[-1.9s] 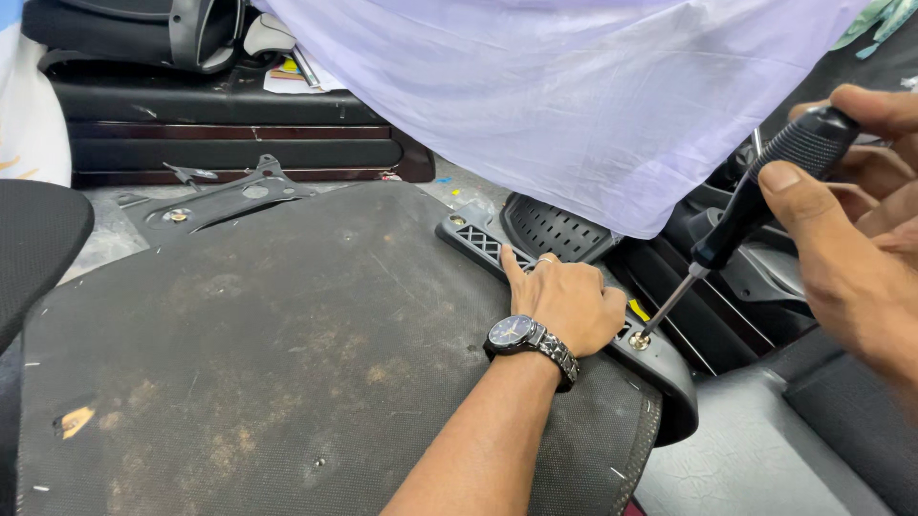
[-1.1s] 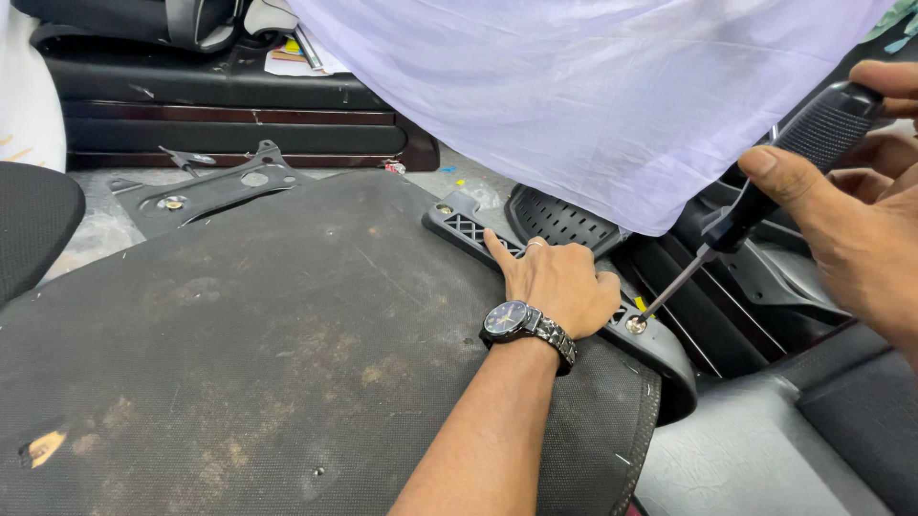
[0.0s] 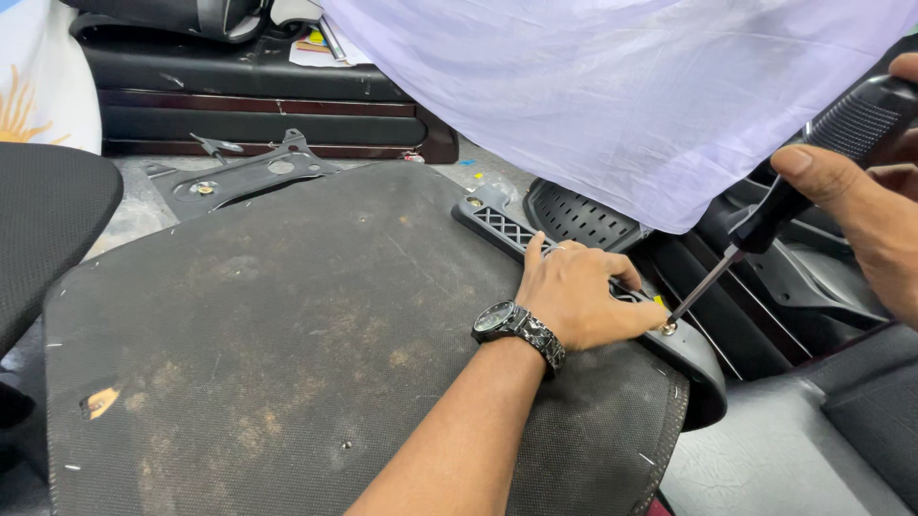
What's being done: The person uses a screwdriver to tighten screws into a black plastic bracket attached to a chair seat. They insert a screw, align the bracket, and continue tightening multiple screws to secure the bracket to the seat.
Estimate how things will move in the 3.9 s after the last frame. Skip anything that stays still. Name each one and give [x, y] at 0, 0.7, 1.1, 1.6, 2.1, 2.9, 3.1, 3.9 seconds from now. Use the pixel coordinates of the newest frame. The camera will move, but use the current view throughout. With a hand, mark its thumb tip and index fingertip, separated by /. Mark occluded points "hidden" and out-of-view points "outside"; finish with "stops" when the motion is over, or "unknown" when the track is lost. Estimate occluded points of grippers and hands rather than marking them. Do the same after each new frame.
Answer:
left hand: [655, 322]/[632, 295] [684, 392]/[642, 304] stops
right hand: [804, 171]/[866, 86] [813, 154]/[864, 86] [802, 162]/[819, 130] [828, 146]/[852, 98] [825, 129]/[856, 72] [815, 145]/[797, 148] [830, 142]/[824, 126] [794, 164]/[810, 128]

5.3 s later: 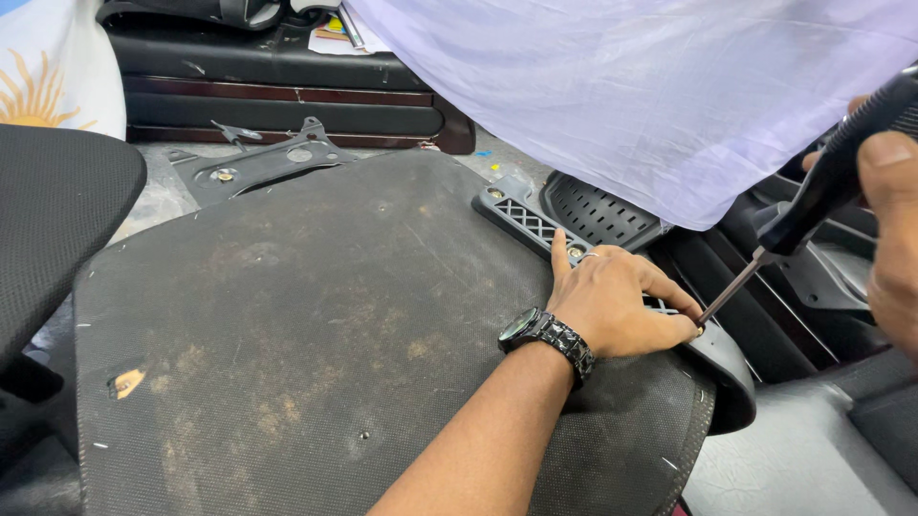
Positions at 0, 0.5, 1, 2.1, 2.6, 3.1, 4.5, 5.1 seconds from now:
black-handled screwdriver: [812, 204] [811, 209] [812, 210] [812, 208] [820, 213] [815, 209] [832, 216] [816, 207]
right hand: [835, 172]/[825, 165] [850, 162]/[850, 160] [853, 150]/[917, 99] [852, 151]/outside [859, 158]/outside [849, 155]/outside [860, 152]/outside [888, 148]/outside

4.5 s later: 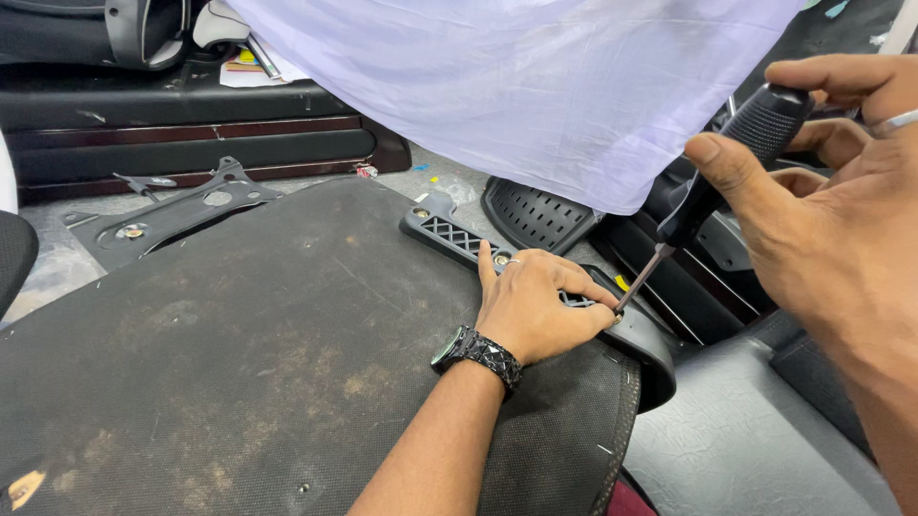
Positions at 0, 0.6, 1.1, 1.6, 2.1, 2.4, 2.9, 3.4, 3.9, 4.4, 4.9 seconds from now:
black-handled screwdriver: [699, 204] [690, 196] [685, 201] [681, 193] [689, 194] [678, 197] [682, 196] [672, 191] [679, 190] [693, 194] [677, 195]
right hand: [708, 145]/[775, 84] [735, 138]/[782, 87] [705, 139]/[765, 82] [726, 118]/[766, 72] [702, 129]/[765, 71] [678, 137]/[747, 69] [696, 133]/[748, 72] [699, 130]/[733, 67] [699, 152]/[745, 81] [703, 137]/[768, 81] [697, 126]/[751, 71]

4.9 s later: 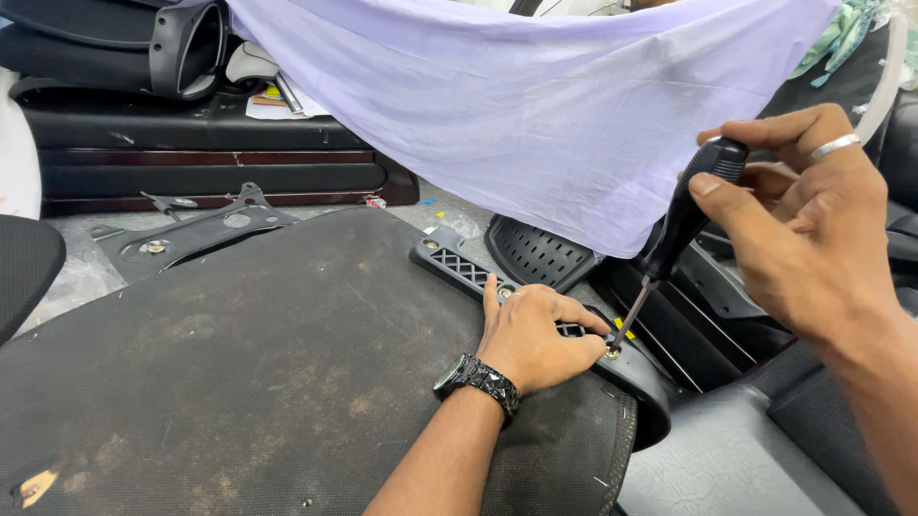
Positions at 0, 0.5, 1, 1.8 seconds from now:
right hand: [692, 180]/[740, 136] [687, 197]/[743, 137] [692, 202]/[762, 145] [680, 199]/[749, 136]

